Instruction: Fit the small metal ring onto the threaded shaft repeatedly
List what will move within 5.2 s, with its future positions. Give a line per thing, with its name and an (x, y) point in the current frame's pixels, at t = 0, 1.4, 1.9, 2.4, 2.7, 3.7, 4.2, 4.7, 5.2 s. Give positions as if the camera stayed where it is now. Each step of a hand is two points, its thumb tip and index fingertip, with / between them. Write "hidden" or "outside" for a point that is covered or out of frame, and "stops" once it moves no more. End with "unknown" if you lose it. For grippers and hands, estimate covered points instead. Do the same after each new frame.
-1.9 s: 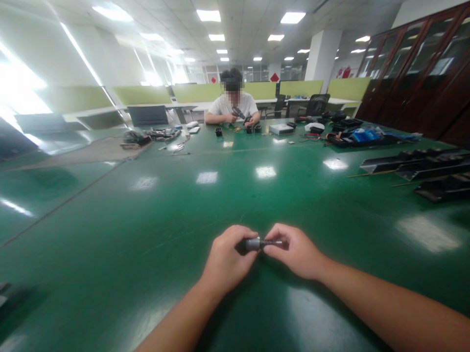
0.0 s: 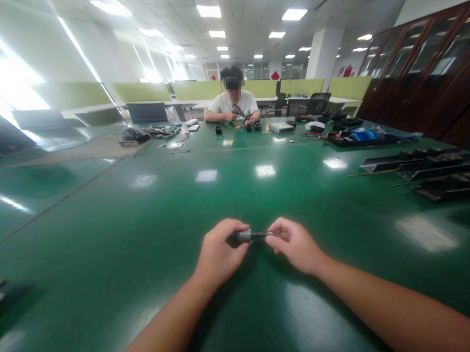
threaded metal shaft with cylindrical head: (249, 236) (189, 218) (135, 261) outside outside outside (88, 308) (137, 274) (264, 242)
left hand: (248, 239)/(248, 231) (207, 221)/(196, 212) unknown
right hand: (266, 239)/(270, 236) (275, 219)/(282, 241) (272, 222)/(279, 247) (265, 232)/(275, 252) (259, 245)/(269, 255) (260, 246)/(260, 265) (258, 252)/(262, 268) (260, 256)/(259, 265) (272, 240)/(269, 238)

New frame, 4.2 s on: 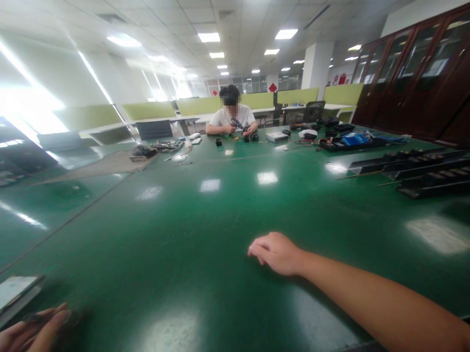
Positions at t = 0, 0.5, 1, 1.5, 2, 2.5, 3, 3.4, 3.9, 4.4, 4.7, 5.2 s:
threaded metal shaft with cylindrical head: (114, 290) (149, 268) (255, 240) (254, 242) (254, 243) (253, 237) (252, 232) (251, 235) stops
right hand: (250, 248)/(254, 263) (251, 252)/(252, 260) (263, 238)/(260, 236) (262, 243)/(260, 242) (262, 243)/(259, 242) (261, 241)/(258, 240) (261, 239)/(255, 233) (263, 243)/(257, 225) (263, 245)/(257, 233) (257, 242)/(255, 234) (256, 240)/(254, 237) (256, 241)/(255, 239)

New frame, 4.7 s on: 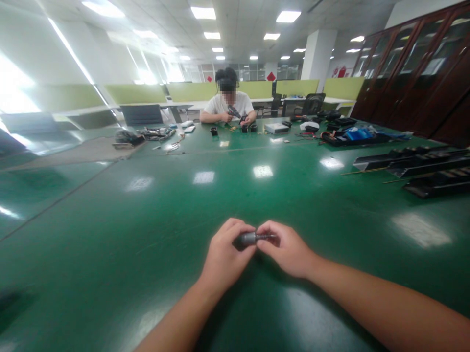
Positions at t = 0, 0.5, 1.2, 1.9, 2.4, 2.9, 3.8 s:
threaded metal shaft with cylindrical head: (253, 238) (253, 238) (251, 237) (248, 235) (244, 233) (240, 230) (216, 211)
left hand: (253, 242)/(255, 236) (252, 242)/(255, 235) (250, 240)/(254, 234) (247, 237)/(251, 232) (244, 236)/(247, 228) (239, 233)/(243, 225) (226, 215)/(216, 209)
right hand: (259, 243)/(256, 239) (259, 243)/(257, 241) (259, 243)/(259, 242) (258, 240)/(259, 239) (259, 238)/(260, 237) (259, 235)/(260, 235) (272, 216)/(271, 234)

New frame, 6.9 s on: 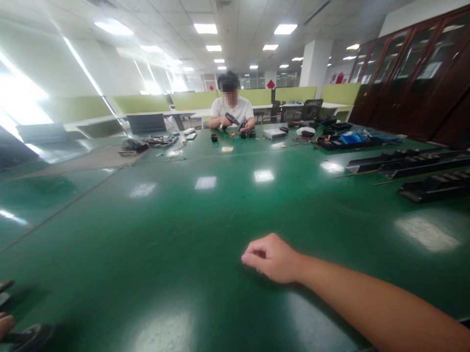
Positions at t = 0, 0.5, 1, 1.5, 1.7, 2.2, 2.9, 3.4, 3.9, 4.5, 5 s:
threaded metal shaft with cylindrical head: (34, 337) (143, 292) (204, 266) (243, 249) (241, 251) (241, 253) (243, 248) (238, 245) (238, 244) (241, 248) (242, 249)
right hand: (242, 259)/(248, 270) (243, 259)/(249, 270) (245, 256)/(249, 269) (256, 240)/(258, 261) (250, 240)/(254, 265) (248, 248)/(254, 268) (249, 248)/(255, 271) (251, 248)/(252, 258) (261, 254)/(250, 238) (252, 255)/(246, 245) (249, 256)/(246, 251)

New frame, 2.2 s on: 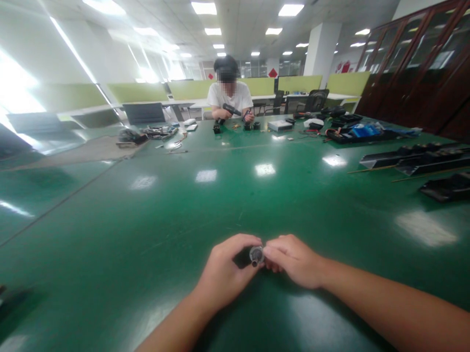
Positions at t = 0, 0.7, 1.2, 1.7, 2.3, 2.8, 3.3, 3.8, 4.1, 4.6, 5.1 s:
threaded metal shaft with cylindrical head: (256, 256) (258, 250) (252, 247) (252, 246) (256, 250) stops
left hand: (261, 259)/(263, 248) (266, 264)/(263, 250) (257, 254)/(254, 242) (255, 254)/(255, 241) (257, 256)/(259, 245) stops
right hand: (263, 250)/(270, 272) (265, 250)/(272, 275) (267, 250)/(268, 261) (276, 256)/(264, 239) (268, 257)/(261, 247) (264, 259)/(261, 253) stops

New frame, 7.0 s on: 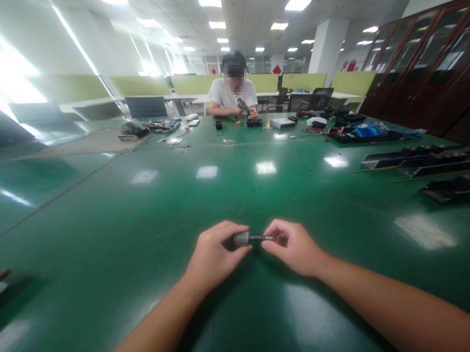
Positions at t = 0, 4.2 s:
threaded metal shaft with cylindrical head: (247, 239) outside
right hand: (264, 245)/(265, 242) (261, 298)/(257, 283)

